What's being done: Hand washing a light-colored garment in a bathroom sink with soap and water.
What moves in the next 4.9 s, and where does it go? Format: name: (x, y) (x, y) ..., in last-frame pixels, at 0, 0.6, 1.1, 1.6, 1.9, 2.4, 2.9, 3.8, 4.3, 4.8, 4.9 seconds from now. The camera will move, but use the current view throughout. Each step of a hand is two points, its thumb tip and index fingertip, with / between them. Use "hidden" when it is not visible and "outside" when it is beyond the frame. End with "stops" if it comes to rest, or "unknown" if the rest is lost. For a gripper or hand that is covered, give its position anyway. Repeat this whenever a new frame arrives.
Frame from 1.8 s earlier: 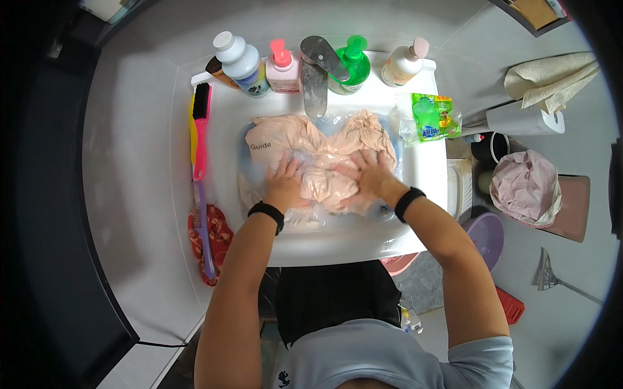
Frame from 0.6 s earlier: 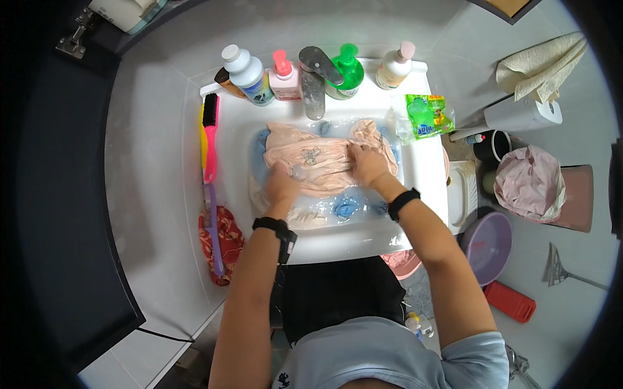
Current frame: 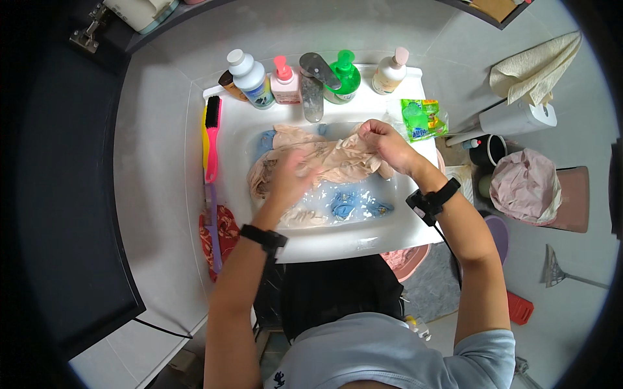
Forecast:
light peach garment: (321, 159) (320, 163) (329, 164) (327, 150) (318, 155) (318, 157) (318, 153) (346, 176) (338, 175) (339, 123) (332, 109)
left hand: (316, 167)/(306, 150) (263, 159)/(263, 154) (275, 142)/(271, 144) (220, 80)/(211, 82) (305, 156)/(301, 147) (317, 182)/(316, 182) (235, 134)/(242, 129) (355, 99)/(334, 59) (347, 124)/(347, 123) unknown
right hand: (361, 133)/(360, 136) (368, 158)/(374, 154) (379, 132)/(382, 130) (413, 70)/(401, 76) (336, 157)/(335, 145) (335, 181)/(339, 183) (389, 98)/(386, 105) (349, 84)/(338, 30) (349, 140)/(354, 123) (510, 5)/(497, 12) outside

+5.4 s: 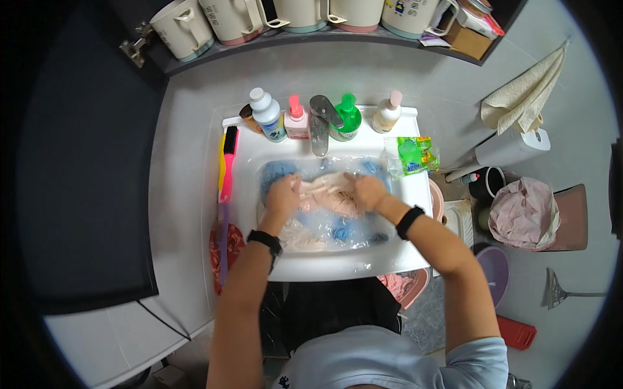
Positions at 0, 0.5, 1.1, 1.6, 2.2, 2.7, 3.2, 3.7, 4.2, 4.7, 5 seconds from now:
light peach garment: (327, 194) (322, 197) (322, 183) (308, 162) (305, 165) (316, 164) (329, 184) (331, 196) (340, 183) (348, 174) (358, 136)
left hand: (300, 179)/(292, 180) (315, 206)/(312, 208) (268, 125)/(283, 128) (196, 56)/(183, 77) (125, 24)/(129, 32) (146, 17)/(162, 23) (302, 156)/(304, 144) (328, 212)/(323, 209) (320, 153)/(318, 152) (348, 195)/(327, 146) (337, 156)/(338, 144)
right hand: (355, 189)/(348, 173) (347, 208)/(350, 210) (362, 169)/(362, 169) (397, 86)/(383, 78) (412, 34)/(396, 20) (400, 20)/(382, 19) (354, 151)/(352, 145) (344, 208)/(343, 199) (350, 163)/(353, 155) (360, 130)/(352, 120) (425, 79)/(417, 76)

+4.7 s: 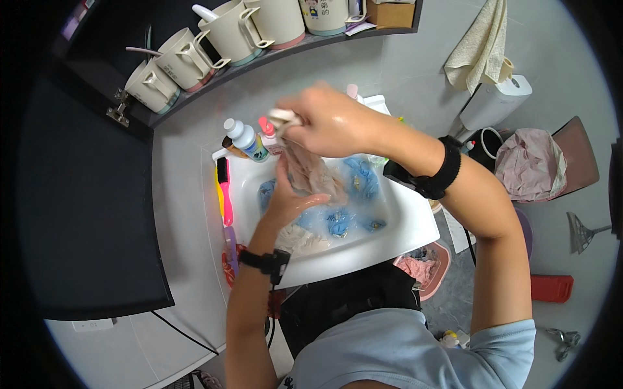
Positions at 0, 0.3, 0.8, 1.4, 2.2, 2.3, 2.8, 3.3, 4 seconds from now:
light peach garment: (310, 170) (308, 135) (322, 185) (329, 187) (340, 190) (335, 191) (326, 196) (311, 198) (338, 219)
left hand: (323, 190)/(294, 153) (305, 159)/(305, 149) (327, 185)/(327, 170) (303, 176)/(311, 170) (348, 188)/(334, 177) (340, 186)/(327, 181) (313, 189)/(323, 185) (332, 200)/(340, 189) (352, 202)/(357, 208)
right hand: (293, 129)/(288, 123) (326, 68)/(326, 67) (346, 173)/(341, 192) (349, 183)/(333, 178) (351, 168)/(327, 182) (345, 167)/(329, 176) (328, 185)/(337, 178) (317, 217)/(308, 205) (345, 241)/(341, 236)

